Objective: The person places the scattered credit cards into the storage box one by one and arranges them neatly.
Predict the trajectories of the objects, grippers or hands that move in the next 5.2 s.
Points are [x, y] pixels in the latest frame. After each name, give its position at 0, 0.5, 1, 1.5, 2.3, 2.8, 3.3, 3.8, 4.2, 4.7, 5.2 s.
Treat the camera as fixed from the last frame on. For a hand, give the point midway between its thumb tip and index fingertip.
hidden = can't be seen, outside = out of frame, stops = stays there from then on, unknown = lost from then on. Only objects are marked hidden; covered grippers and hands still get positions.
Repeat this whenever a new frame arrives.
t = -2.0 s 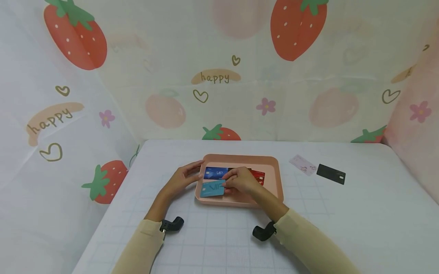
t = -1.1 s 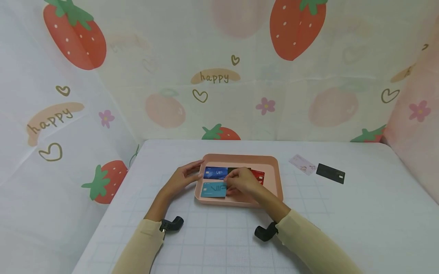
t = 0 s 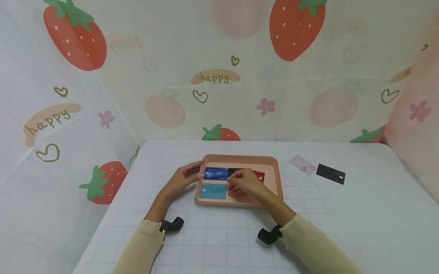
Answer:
right hand: [224, 177] [230, 175] [247, 167] [261, 162] [282, 156] [295, 156] [308, 157] [320, 163] [329, 170] [329, 175] [328, 177]

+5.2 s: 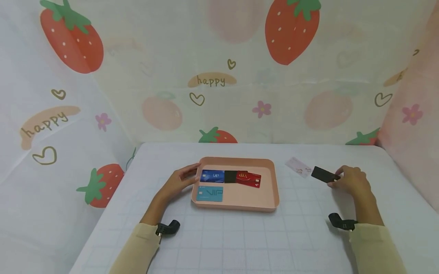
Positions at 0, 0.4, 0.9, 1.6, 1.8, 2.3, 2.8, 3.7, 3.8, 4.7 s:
black card: [325, 175] [325, 175] [326, 176] [328, 177] [328, 176] [327, 176] [329, 174] [325, 163] [323, 163] [303, 162]
right hand: [324, 177] [325, 179] [325, 180] [327, 179] [328, 178] [329, 178] [330, 174] [323, 162] [322, 162] [303, 160]

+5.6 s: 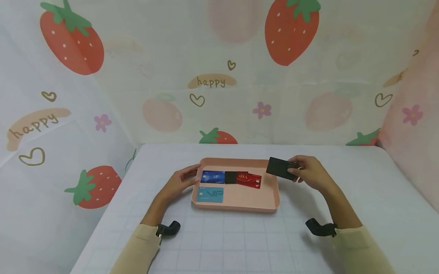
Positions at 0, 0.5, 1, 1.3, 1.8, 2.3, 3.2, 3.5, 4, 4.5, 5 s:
black card: [282, 169] [272, 173] [262, 179] [255, 183] [245, 188] [240, 193] [237, 194] stops
right hand: [280, 165] [271, 168] [260, 173] [254, 176] [243, 181] [239, 184] stops

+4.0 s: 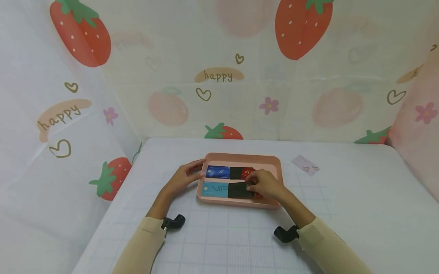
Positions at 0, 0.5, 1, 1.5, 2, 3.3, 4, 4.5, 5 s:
right hand: [242, 182] [242, 182] [242, 182] [243, 181] [244, 181] [249, 171] [273, 155] [289, 153] [302, 155]

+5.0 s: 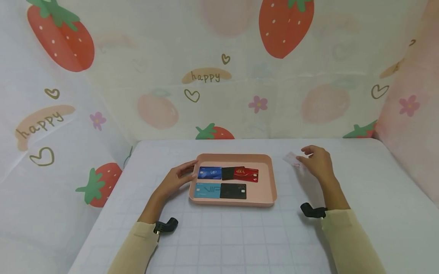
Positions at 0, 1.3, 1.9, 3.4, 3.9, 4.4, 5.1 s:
pale pink card: [293, 160] [295, 161] [295, 160] [293, 158] [293, 153] [286, 150] [273, 160]
right hand: [292, 152] [294, 163] [294, 163] [295, 154] [294, 150] [288, 148] [276, 155]

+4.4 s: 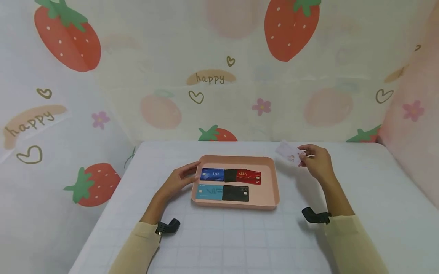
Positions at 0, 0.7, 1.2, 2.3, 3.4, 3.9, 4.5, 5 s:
pale pink card: [289, 153] [277, 162] [269, 170] [257, 186] [252, 192] stops
right hand: [291, 151] [279, 158] [271, 165] [259, 177] [254, 182] stops

